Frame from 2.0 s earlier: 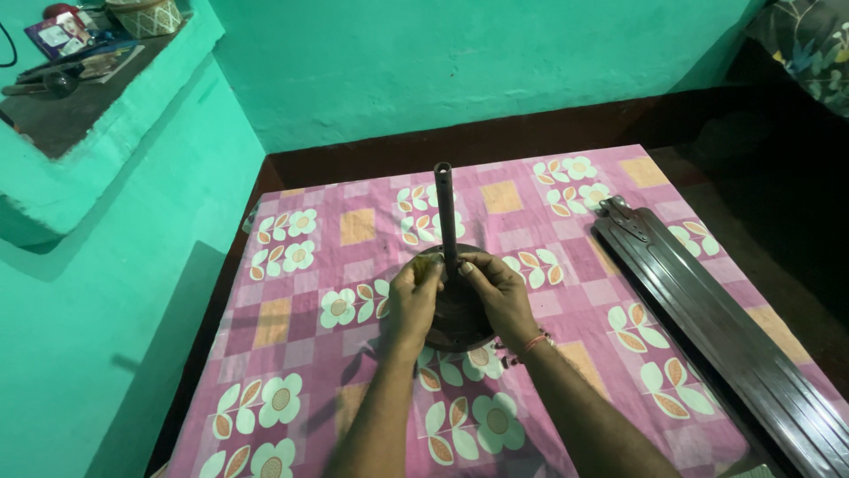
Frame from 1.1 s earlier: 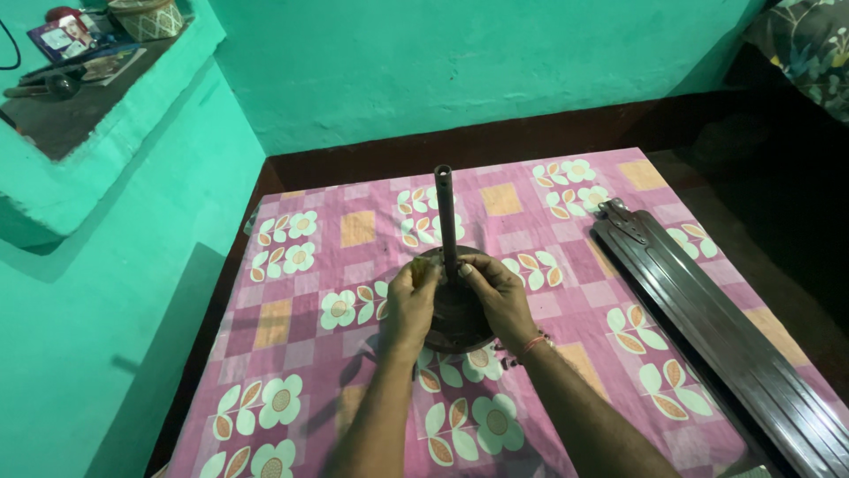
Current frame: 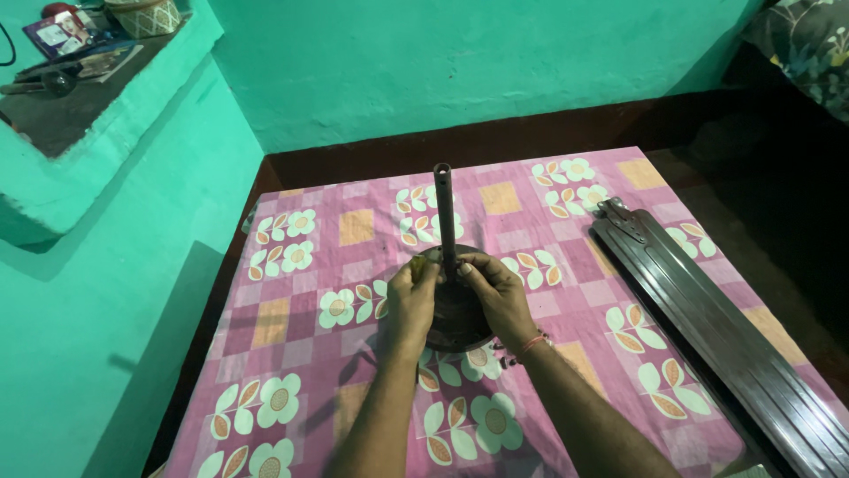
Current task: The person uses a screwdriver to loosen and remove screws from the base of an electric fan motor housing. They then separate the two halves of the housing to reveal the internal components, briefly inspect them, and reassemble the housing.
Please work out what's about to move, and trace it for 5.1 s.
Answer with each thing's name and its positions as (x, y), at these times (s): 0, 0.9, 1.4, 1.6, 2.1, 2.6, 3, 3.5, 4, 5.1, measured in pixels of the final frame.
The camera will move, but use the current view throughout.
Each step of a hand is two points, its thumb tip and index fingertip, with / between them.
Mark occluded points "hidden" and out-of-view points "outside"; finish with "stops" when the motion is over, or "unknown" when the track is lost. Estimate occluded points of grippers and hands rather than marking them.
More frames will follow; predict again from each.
yellow-handled screwdriver: (418, 268) (496, 315) (588, 319) (592, 317) (518, 318) (389, 315) (384, 313) hidden hidden (407, 390)
long dark bolt: hidden (525, 284) (538, 299) (543, 304) (555, 317) stops
left hand: (434, 265)/(439, 276) (500, 315)/(497, 320) (556, 322)/(547, 317) (563, 322)/(549, 318) (495, 314)/(489, 310) (405, 307)/(396, 303) (403, 309)/(393, 310) (394, 332)/(382, 304) (446, 279)/(441, 254) (456, 269)/(453, 258)
right hand: (466, 269)/(458, 260) (541, 285)/(530, 281) (565, 308)/(560, 306) (565, 315)/(561, 310) (570, 312)/(566, 312) (521, 310)/(519, 297) (503, 290)/(509, 273) (504, 302)/(512, 280) (483, 351)/(501, 269) (427, 388)/(400, 371)

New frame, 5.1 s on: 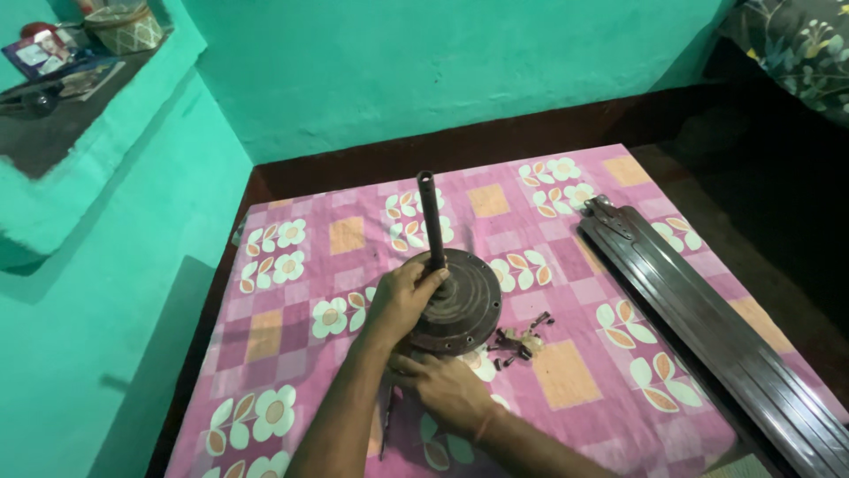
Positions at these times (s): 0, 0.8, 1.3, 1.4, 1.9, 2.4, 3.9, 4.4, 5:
yellow-handled screwdriver: (391, 398) (410, 404) (557, 311) (567, 307) (571, 290) stops
right hand: (420, 394)/(392, 377) (425, 399)/(402, 387) (551, 321)/(551, 309) (564, 321)/(566, 308) (522, 312)/(533, 283) (464, 358)/(495, 260) (478, 356)/(491, 267) stops

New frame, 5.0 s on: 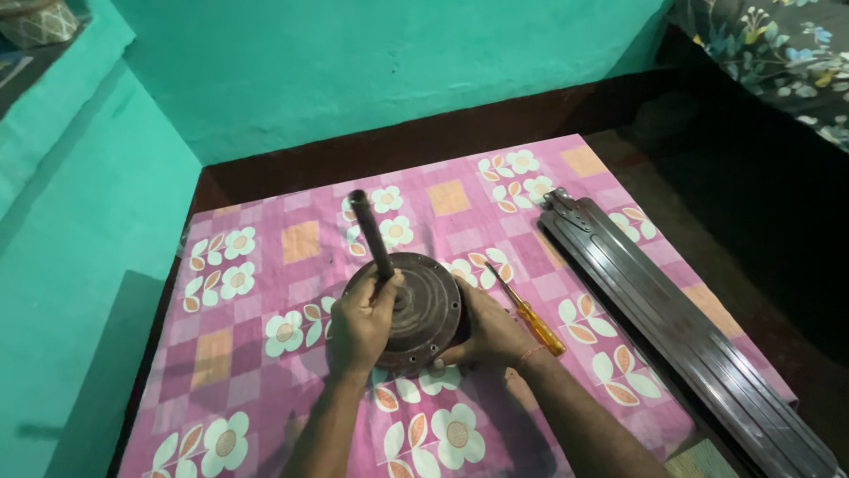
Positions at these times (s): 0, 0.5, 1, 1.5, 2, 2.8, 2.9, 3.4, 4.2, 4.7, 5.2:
upper fan motor housing with rod: (401, 304) (398, 303) (397, 308) (391, 309) (390, 310) (390, 311) (389, 304) (353, 306) (262, 326) (273, 314) (282, 313)
lower fan motor housing bowl: (417, 368) (411, 363) (410, 369) (406, 370) (405, 372) (405, 372) (407, 366) (424, 330) (393, 320) stops
left hand: (399, 276)/(396, 270) (398, 266)/(393, 268) (402, 272)/(395, 275) (396, 272)/(388, 269) (390, 278)/(385, 268) (390, 286)/(387, 274) (393, 286)/(387, 270) (328, 268)/(330, 263) (236, 293)/(240, 296) (223, 281)/(233, 289) (250, 280)/(269, 288)
right hand: (440, 366)/(449, 271) (440, 370)/(444, 277) (437, 371)/(445, 272) (436, 367)/(436, 274) (435, 366)/(438, 274) (437, 366)/(440, 278) (438, 363)/(440, 281) (439, 356)/(444, 280) (449, 316)/(441, 304) (450, 314)/(444, 301) (448, 313)/(443, 297)

